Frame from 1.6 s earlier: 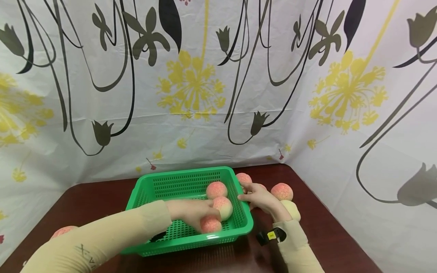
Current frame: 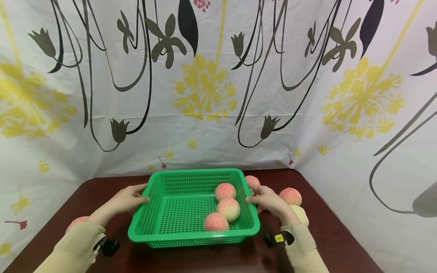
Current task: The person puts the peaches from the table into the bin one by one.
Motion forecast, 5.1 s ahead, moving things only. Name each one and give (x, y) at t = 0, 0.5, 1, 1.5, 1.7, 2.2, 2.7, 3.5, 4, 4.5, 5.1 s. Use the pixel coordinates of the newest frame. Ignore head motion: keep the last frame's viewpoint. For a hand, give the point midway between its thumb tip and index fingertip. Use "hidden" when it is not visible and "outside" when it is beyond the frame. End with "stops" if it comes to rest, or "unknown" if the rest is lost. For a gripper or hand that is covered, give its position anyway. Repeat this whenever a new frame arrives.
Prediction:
pink and yellow peach: (78, 224) (78, 224) (78, 224) (82, 230) (82, 229) (82, 230) (82, 229) (87, 210) (108, 189) (137, 176) (172, 179)
left hand: (153, 192) (126, 191) (99, 218) (96, 225) (95, 225) (95, 225) (95, 224) (98, 207) (118, 187) (148, 177) (181, 178)

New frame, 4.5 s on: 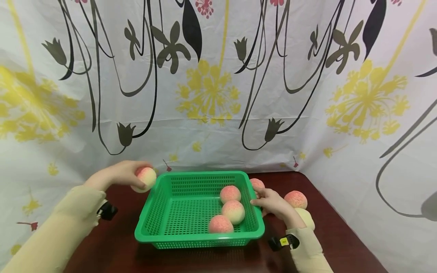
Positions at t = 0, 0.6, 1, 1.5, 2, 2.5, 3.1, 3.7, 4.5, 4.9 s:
pink and yellow peach: (143, 179) (176, 182) (187, 188) (199, 195) (205, 197) stops
left hand: (154, 179) (186, 181) (197, 188) (208, 196) (214, 198) (216, 196) (218, 197) (217, 197) (176, 163) (159, 180)

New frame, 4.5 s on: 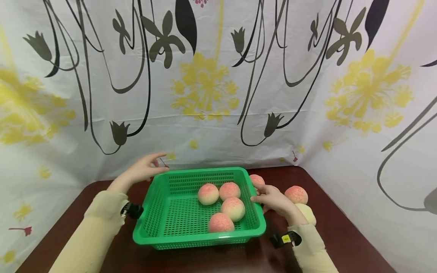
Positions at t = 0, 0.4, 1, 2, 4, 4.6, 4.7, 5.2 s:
pink and yellow peach: (296, 196) (296, 196) (296, 196) (296, 196) (295, 196) (298, 192) (298, 189) (290, 173)
left hand: (173, 162) (156, 180) (155, 191) stops
right hand: (254, 190) (254, 189) (254, 189) (263, 180) (296, 192) (298, 187) (297, 185) (289, 171)

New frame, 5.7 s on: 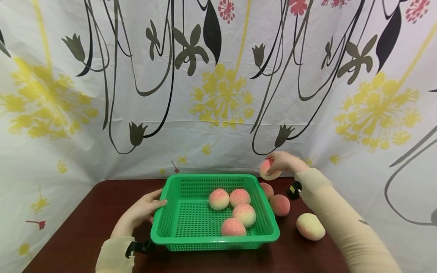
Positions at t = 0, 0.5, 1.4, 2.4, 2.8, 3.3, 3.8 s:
pink and yellow peach: (270, 169) (242, 170) (212, 188) (209, 206) (211, 209) (213, 213) (216, 215)
right hand: (270, 166) (241, 166) (212, 185) (208, 206) (209, 208) (212, 211) (214, 213)

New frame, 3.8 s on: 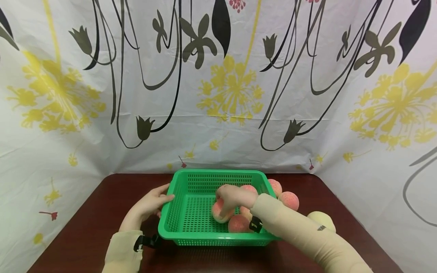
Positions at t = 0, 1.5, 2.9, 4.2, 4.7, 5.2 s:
right hand: (221, 209) (223, 213) (241, 174) (271, 182) stops

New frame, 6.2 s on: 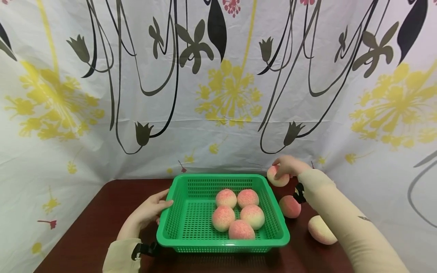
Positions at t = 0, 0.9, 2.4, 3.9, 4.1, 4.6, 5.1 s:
pink and yellow peach: (277, 176) (241, 166) (211, 185) (195, 198) stops
right hand: (278, 172) (240, 163) (210, 182) (193, 196) stops

